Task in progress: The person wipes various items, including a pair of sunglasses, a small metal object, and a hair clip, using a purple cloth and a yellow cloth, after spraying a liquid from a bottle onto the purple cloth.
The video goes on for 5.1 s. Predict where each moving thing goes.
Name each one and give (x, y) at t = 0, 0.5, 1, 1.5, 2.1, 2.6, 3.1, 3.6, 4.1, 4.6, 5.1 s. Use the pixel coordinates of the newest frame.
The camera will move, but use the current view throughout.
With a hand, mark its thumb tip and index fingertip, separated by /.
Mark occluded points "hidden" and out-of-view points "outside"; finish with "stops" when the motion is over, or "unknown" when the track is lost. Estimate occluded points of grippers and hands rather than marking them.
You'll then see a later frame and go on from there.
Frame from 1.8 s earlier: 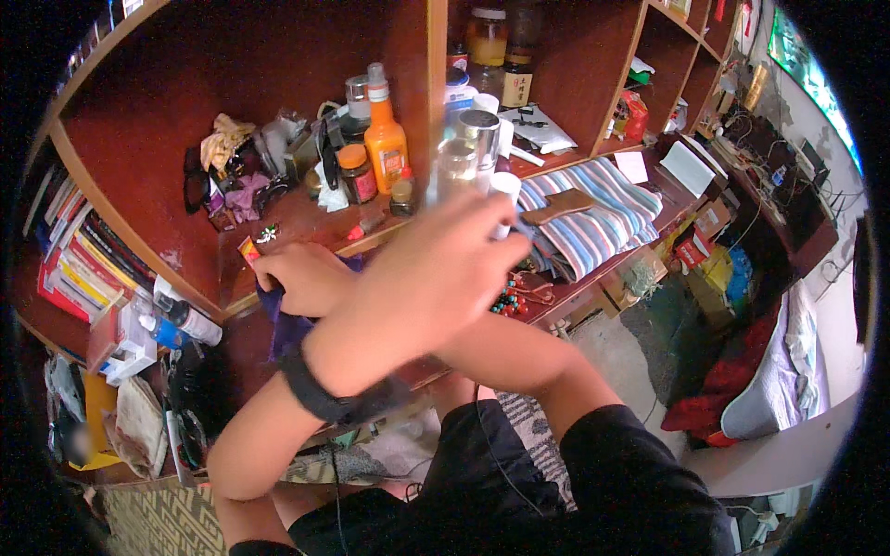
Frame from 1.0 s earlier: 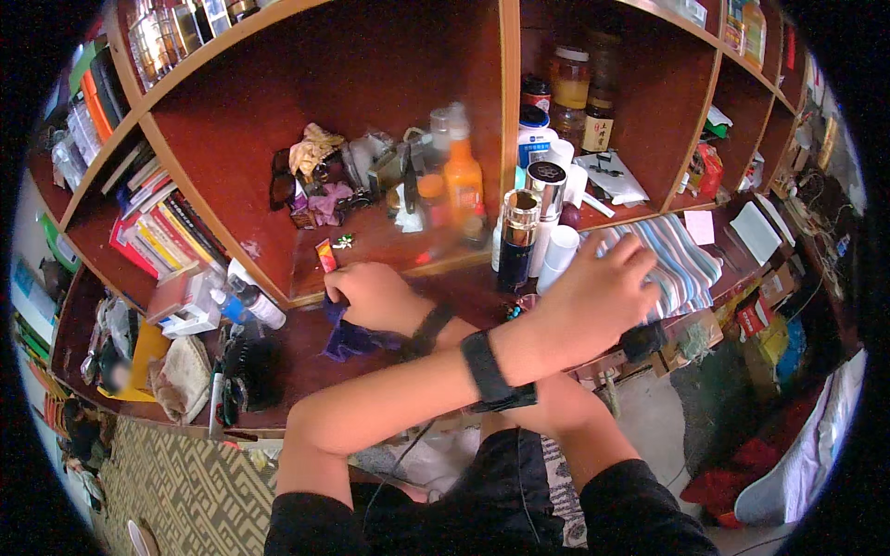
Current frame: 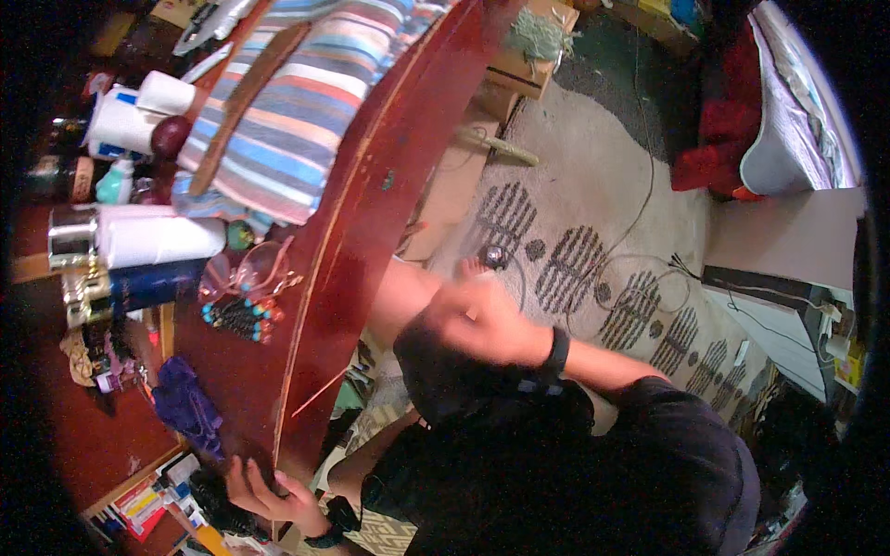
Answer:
dark sunglasses: (99, 395) (99, 395) (99, 395) (99, 395) (99, 395) (99, 395) (100, 298) (137, 444) (184, 489) (199, 464) (242, 525)
small black hair clip: (495, 257) (488, 262) (487, 253) (546, 139) (274, 15) stops
left hand: (272, 473)/(245, 457) (282, 452)/(237, 441) (294, 456)/(242, 446) (308, 409)/(265, 387) (334, 412)/(276, 400) (416, 410)/(385, 398) (425, 365)/(413, 353) (416, 369)/(413, 359) (374, 428)/(372, 423) (251, 488)/(245, 475) (242, 514)/(199, 464)
right hand: (446, 322)/(445, 313) (493, 270)/(501, 253) (486, 256)/(496, 248) (563, 136)/(557, 128) (425, 69)/(413, 63) (122, 423)/(123, 414) (103, 295)/(100, 300) (146, 427)/(151, 419) (226, 474)/(222, 464) (268, 453)/(261, 446) (308, 508)/(297, 502)

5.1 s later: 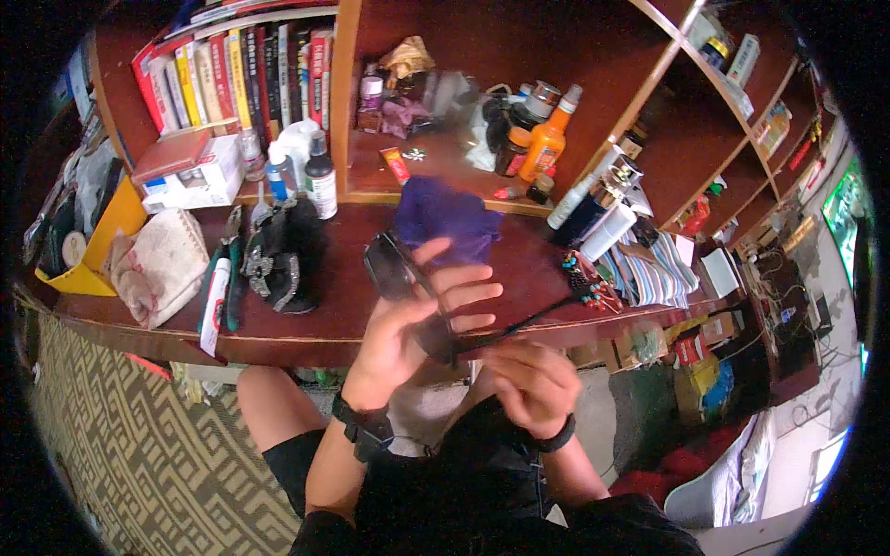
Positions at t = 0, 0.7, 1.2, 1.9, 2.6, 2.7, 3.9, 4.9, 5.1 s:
purple cloth: (448, 220) (444, 204) (465, 237) (468, 294) (505, 311) (506, 309) (484, 325) (475, 351) (460, 373)
dark sunglasses: (413, 299) (379, 306) (390, 288) (423, 276) (446, 293) (448, 293) (463, 295) (443, 297) (450, 297)
left hand: (434, 299)/(448, 238) (392, 318)/(442, 252) (415, 282)/(435, 297) (445, 287)/(457, 304) (461, 302)/(476, 299) (460, 303)/(475, 294) (468, 319)/(474, 333) (445, 278)/(467, 307) (431, 276)/(467, 300)
right hand: (498, 373)/(502, 361) (438, 266)/(423, 219) (472, 228)/(469, 223) (496, 346)/(483, 329) (510, 279)/(483, 257) (510, 280)/(483, 258) (501, 300)/(492, 293) (499, 347)/(484, 331) (489, 362)/(468, 339)

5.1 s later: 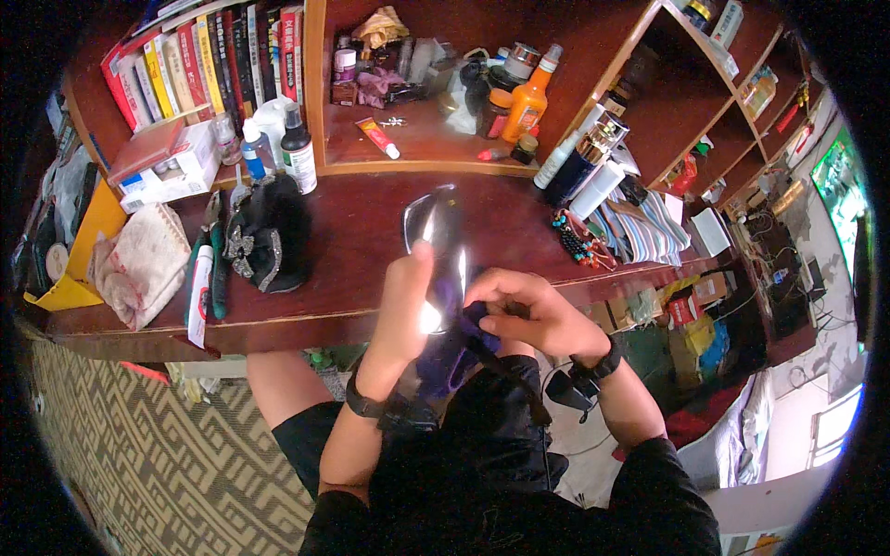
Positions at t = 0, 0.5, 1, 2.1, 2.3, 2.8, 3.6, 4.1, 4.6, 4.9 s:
purple cloth: (456, 341) (437, 301) (445, 211) (454, 193) (454, 193) (454, 193) (440, 217) (439, 226) (448, 251) (446, 238)
dark sunglasses: (439, 260) (409, 252) (378, 251) (455, 300) (483, 299) (694, 222) hidden hidden hidden hidden
gold brooch with green stone: (392, 122) (392, 122) (392, 122) (392, 122) (392, 122) (392, 122) (392, 122) (392, 122) (398, 124) (418, 131)
left hand: (418, 241)/(457, 264) (365, 230)/(426, 238) (333, 228)/(409, 251) (471, 309)/(482, 288) (498, 330)/(497, 278) (467, 298)/(456, 256) (463, 280)/(457, 269) (450, 269)/(441, 263) (434, 249)/(426, 247) (427, 242)/(419, 240)
right hand: (485, 327)/(462, 304) (465, 295)/(471, 292) (513, 177)/(495, 144) (465, 344)/(479, 292) (501, 344)/(509, 299) (684, 234)/(695, 223) (678, 213)/(687, 201) (438, 129)/(418, 115) (403, 125)/(402, 118) (431, 120)/(425, 122)

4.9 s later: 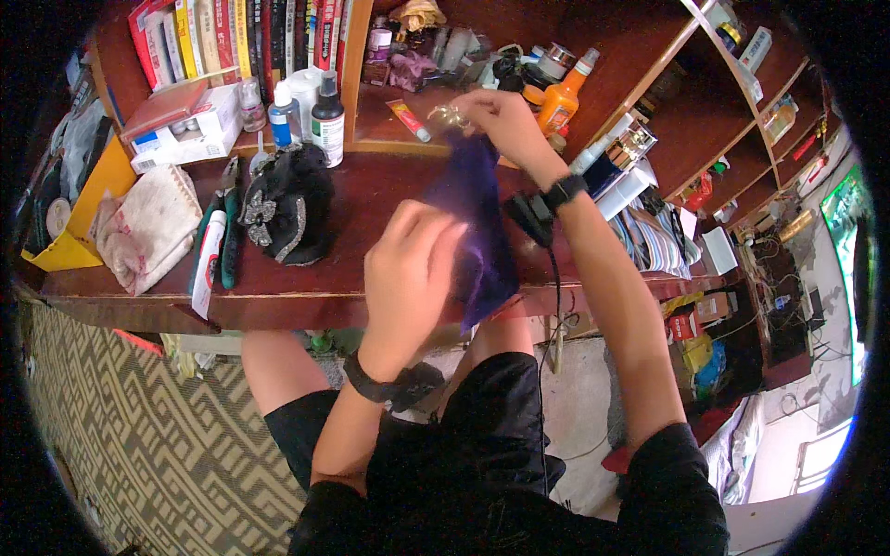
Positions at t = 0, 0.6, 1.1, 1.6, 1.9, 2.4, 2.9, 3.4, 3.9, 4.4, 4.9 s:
purple cloth: (476, 225) (449, 223) (464, 215) (459, 221) (459, 219) (458, 217) (455, 220) (457, 220) (456, 212) (457, 206) (456, 214)
gold brooch with green stone: (449, 117) (454, 213) (463, 228) (453, 215) (457, 217) (467, 203) (458, 210) (455, 215) (435, 222) (429, 229) (441, 229)
left hand: (457, 228)/(448, 225) (394, 214)/(378, 193) (445, 247)/(438, 223) (429, 236)/(419, 232) (428, 233)/(416, 230) (415, 224)/(403, 219) (400, 238)/(405, 222) (416, 251)/(422, 229) (424, 241)/(417, 206) (416, 246)/(428, 219) (403, 246)/(429, 216)
right hand: (464, 107)/(457, 108) (466, 220)/(467, 204) (470, 229)/(476, 214) (476, 213)/(470, 198) (469, 220)/(468, 209) (490, 208)/(483, 201) (466, 227)/(476, 193) (462, 231)/(470, 211) (464, 240)/(456, 226) (461, 240)/(450, 226) (465, 228)/(455, 219)

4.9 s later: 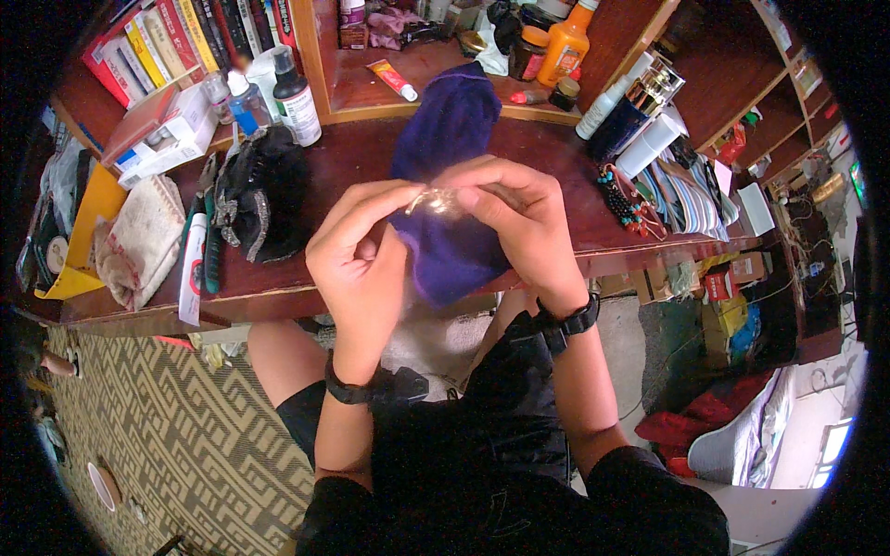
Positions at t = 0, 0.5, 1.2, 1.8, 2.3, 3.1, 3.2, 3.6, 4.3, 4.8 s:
purple cloth: (448, 181) (451, 181) (451, 175) (448, 178) (453, 182) (458, 174) (458, 177) (461, 182) (400, 216) (417, 186)
gold brooch with green stone: (431, 200) (450, 188) (443, 182) (446, 179) (447, 180) (685, 188) (685, 186) hidden hidden hidden
small orange and red tube: (394, 79) (394, 79) (394, 79) (394, 79) (394, 79) (394, 79) (394, 79) (394, 79) (394, 77) (422, 189)
left hand: (390, 224)/(412, 187) (410, 222)/(420, 172) (413, 228)/(417, 196) (403, 227)/(418, 196) (397, 218)/(402, 199) (403, 218)/(412, 196) (401, 221)/(408, 197) (409, 233)/(422, 202) (371, 227)/(340, 210) (383, 234)/(336, 229)
right hand: (459, 196)/(446, 187) (479, 171)/(468, 163) (459, 191)/(457, 188) (459, 192)/(460, 190) (468, 186)/(469, 189) (696, 194)/(694, 197) (698, 192)/(697, 193) (662, 215)/(664, 211) (416, 87)/(416, 71) (500, 229)/(514, 217)

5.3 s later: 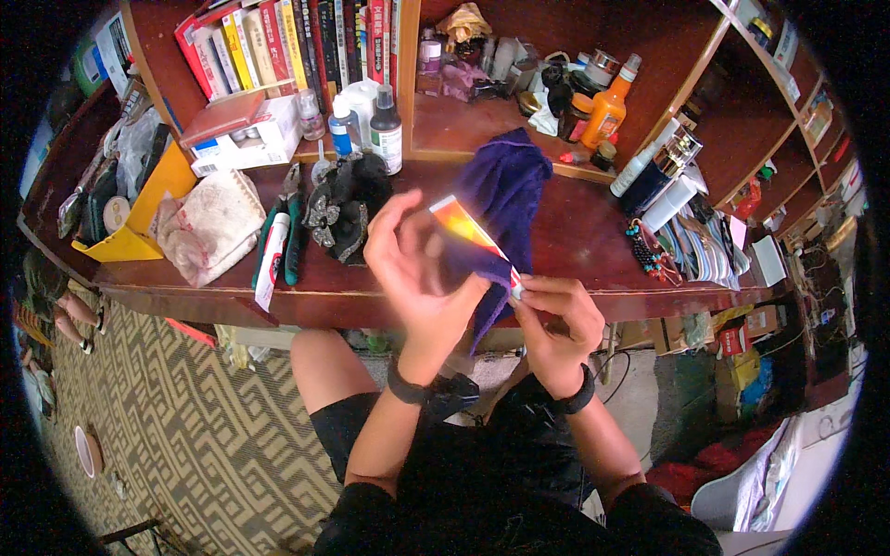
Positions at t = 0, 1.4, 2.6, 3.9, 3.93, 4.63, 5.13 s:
purple cloth: (501, 222) (496, 227) (503, 218) (510, 225) (507, 225) (496, 233) (469, 237)
small orange and red tube: (474, 239) (493, 282) (570, 273) (663, 297) (681, 295) (720, 244) hidden
left hand: (493, 260)/(400, 204) (474, 261)/(468, 234) (507, 296)/(535, 239) (475, 285)/(479, 261) (474, 286)/(478, 262) (477, 256)/(489, 243) (390, 235)/(426, 218)
right hand: (517, 300)/(529, 297) (526, 317)/(521, 302) (574, 274)/(565, 271) (679, 297)/(665, 304) (697, 296)/(683, 301) (726, 237)/(730, 237) (647, 54)/(647, 42)

